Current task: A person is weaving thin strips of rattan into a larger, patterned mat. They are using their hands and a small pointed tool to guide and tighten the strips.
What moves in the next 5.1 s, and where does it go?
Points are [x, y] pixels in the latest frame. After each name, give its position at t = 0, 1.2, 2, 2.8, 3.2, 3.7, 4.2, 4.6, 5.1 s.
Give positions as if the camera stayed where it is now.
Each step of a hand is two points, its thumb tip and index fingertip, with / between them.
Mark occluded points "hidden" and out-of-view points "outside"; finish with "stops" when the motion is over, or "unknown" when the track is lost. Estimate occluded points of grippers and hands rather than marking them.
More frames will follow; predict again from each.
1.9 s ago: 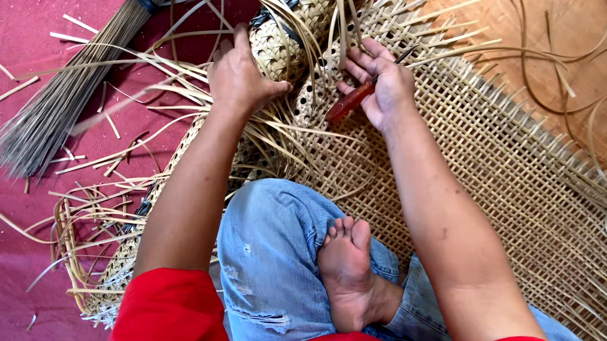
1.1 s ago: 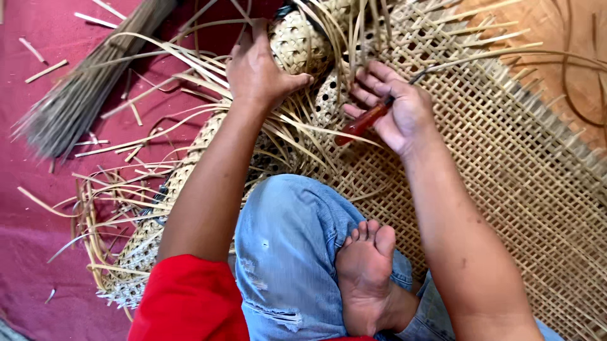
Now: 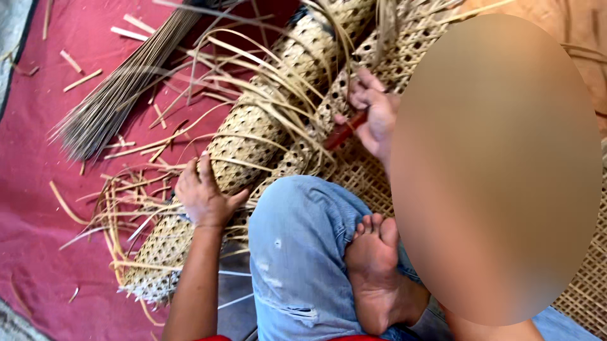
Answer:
red-handled awl: [358, 121] [386, 101] [384, 99] [469, 104] [526, 107] [572, 75] [472, 93] [468, 64] [534, 76]
roll of woven rattan: [254, 131] [266, 114] [261, 114] [262, 121] stops
thin rattan strip: hidden hidden hidden [498, 52] [480, 63] [489, 62] [431, 78] [421, 81] [427, 82]
left hand: [248, 187]/[205, 154] [388, 55]/[387, 13] [383, 49]/[381, 26] [405, 60]/[397, 17] [442, 78]/[456, 47] [473, 75]/[466, 67] [423, 89]/[410, 98] [425, 82]/[408, 96] [416, 90]/[412, 101]
right hand: [358, 98]/[360, 71] [345, 99]/[349, 83] [346, 91]/[343, 91] [410, 148]/[395, 119] [473, 88]/[461, 54] [518, 66]/[515, 66] [441, 80]/[442, 78] [429, 79]/[451, 75] [462, 50]/[483, 65]

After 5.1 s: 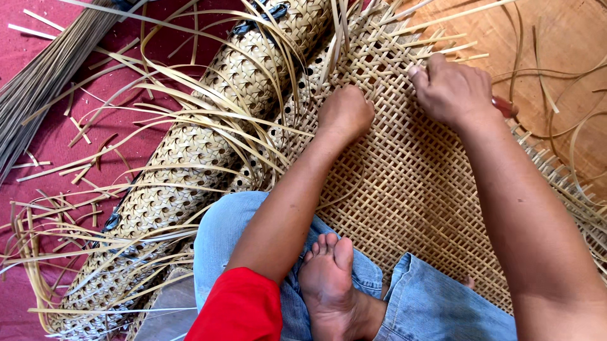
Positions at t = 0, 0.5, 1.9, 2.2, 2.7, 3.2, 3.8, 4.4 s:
red-handled awl: [479, 99] [475, 59] [461, 92] [441, 80] [493, 96] [489, 85] [495, 83] [467, 84]
thin rattan strip: [379, 97] [380, 93] [422, 83] [397, 95] [401, 87] [400, 86] [410, 79] [424, 72]
left hand: [368, 107]/[365, 118] [364, 110]/[365, 120] [411, 94]/[398, 96] [389, 103]/[379, 108] [392, 103]/[386, 107] [389, 100]/[383, 107] [394, 94]/[392, 97] [406, 82]/[405, 79]
right hand: [412, 68]/[432, 83] [406, 77]/[418, 76] [438, 79]/[437, 80] [400, 88]/[423, 87] [425, 66]/[448, 78] [419, 80]/[439, 76] [425, 76]/[451, 82] [452, 68]/[454, 77]

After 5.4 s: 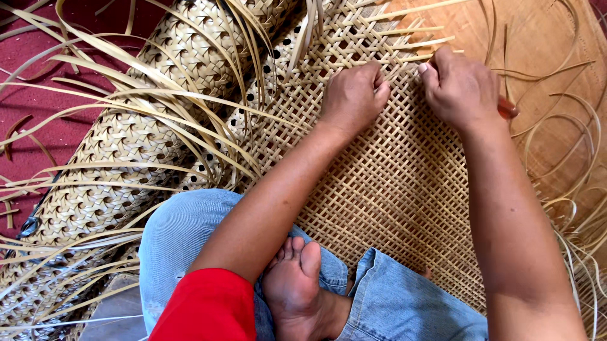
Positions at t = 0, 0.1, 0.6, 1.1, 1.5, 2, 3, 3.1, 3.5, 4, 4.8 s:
red-handled awl: [484, 95] [481, 87] [473, 66] [480, 71] [480, 89] [474, 89] [426, 238] [421, 235] [417, 248] [406, 268] [311, 155]
thin rattan strip: [406, 61] [405, 64] [402, 62] [402, 60] [413, 59] [437, 74] [460, 81] stops
left hand: [384, 83]/[377, 88] [387, 85]/[377, 90] [387, 88]/[380, 95] [392, 84]/[384, 90] [396, 76]/[396, 81] [406, 76]/[397, 72] unknown
right hand: [422, 66]/[438, 74] [421, 67]/[437, 75] [408, 75]/[421, 73] [419, 70]/[435, 74] [421, 71]/[433, 76] [460, 71]/[465, 84] [471, 210]/[429, 213] [467, 211]/[426, 214] [461, 230]/[424, 235] [436, 240]/[414, 240] [275, 158]/[273, 147]

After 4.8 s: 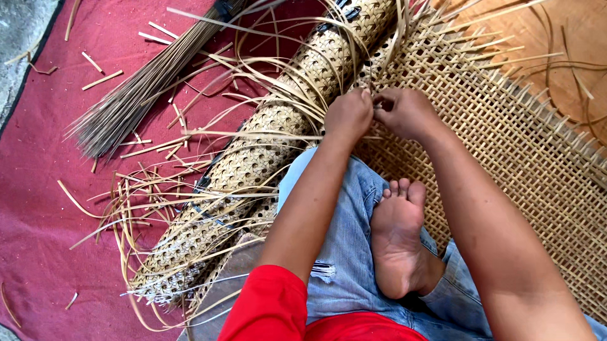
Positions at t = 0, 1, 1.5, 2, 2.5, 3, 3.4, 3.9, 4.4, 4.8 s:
red-handled awl: [403, 112] [431, 120] [549, 167] [482, 117] [452, 102] [407, 117] [404, 112] [440, 82] [440, 77] [433, 81]
thin rattan strip: [371, 99] [385, 74] [424, 107] [431, 107] [407, 98] [380, 99] [379, 97] [374, 86] stops
left hand: [368, 93]/[364, 101] [396, 106]/[405, 80] [397, 90]/[390, 102] [428, 90]/[387, 104] [398, 107]/[392, 106] [374, 102]/[366, 106] stops
right hand: [376, 116]/[373, 110] [408, 110]/[417, 124] [520, 157]/[518, 151] [441, 113]/[440, 123] [423, 103]/[432, 104] [399, 117]/[388, 106] [399, 112]/[383, 108] [402, 88]/[392, 90] [401, 84]/[395, 87] [409, 82]/[394, 85]

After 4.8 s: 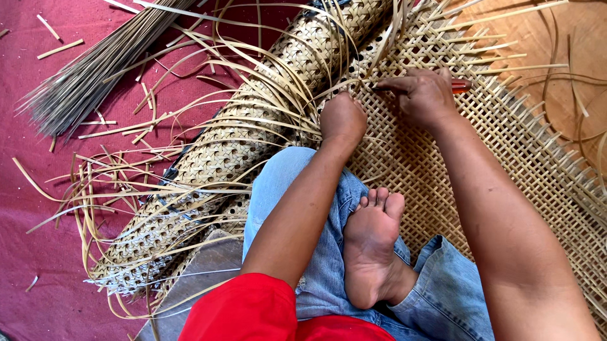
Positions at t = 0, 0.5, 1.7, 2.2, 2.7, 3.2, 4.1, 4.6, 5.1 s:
red-handled awl: [425, 87] [433, 76] [451, 112] [575, 165] [592, 185] [575, 169] [411, 88] [426, 94] [447, 60]
thin rattan strip: [360, 83] [362, 83] [398, 91] [467, 106] [480, 117] [538, 135] [375, 97] [373, 96] [375, 85]
left hand: [359, 103]/[353, 108] [353, 109]/[355, 110] [361, 70]/[360, 73] [349, 86]/[355, 92] [366, 92]/[369, 81] [418, 163]/[417, 150] [367, 107]/[365, 108] stops
right hand: [399, 85]/[383, 87] [387, 87]/[390, 89] [435, 93]/[437, 101] [588, 126]/[590, 130] outside/[601, 161] [584, 130]/[569, 135] [373, 94]/[399, 78] [370, 95]/[396, 85] [396, 78]/[404, 76]

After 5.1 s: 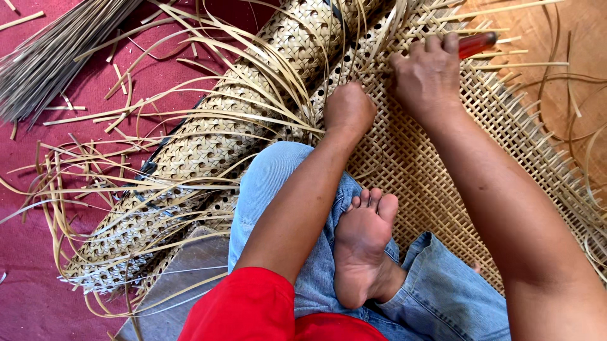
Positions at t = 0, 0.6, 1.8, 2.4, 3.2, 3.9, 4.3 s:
red-handled awl: [450, 52] [441, 84] [518, 129] [501, 142] [410, 107] [419, 113] [451, 107]
thin rattan strip: [372, 76] [384, 77] [446, 102] [443, 123] [388, 89] [390, 92] [393, 78]
left hand: [364, 102]/[363, 102] [358, 90]/[366, 92] [405, 104]/[422, 70] [421, 126]/[404, 124] [383, 102]/[373, 108] [391, 104]/[382, 118] [381, 105]/[373, 114]
right hand: [394, 69]/[403, 68] [395, 79]/[411, 83] [475, 115]/[493, 97] [469, 130]/[471, 126] [397, 98]/[395, 89] [399, 108]/[392, 88] [413, 82]/[423, 83]

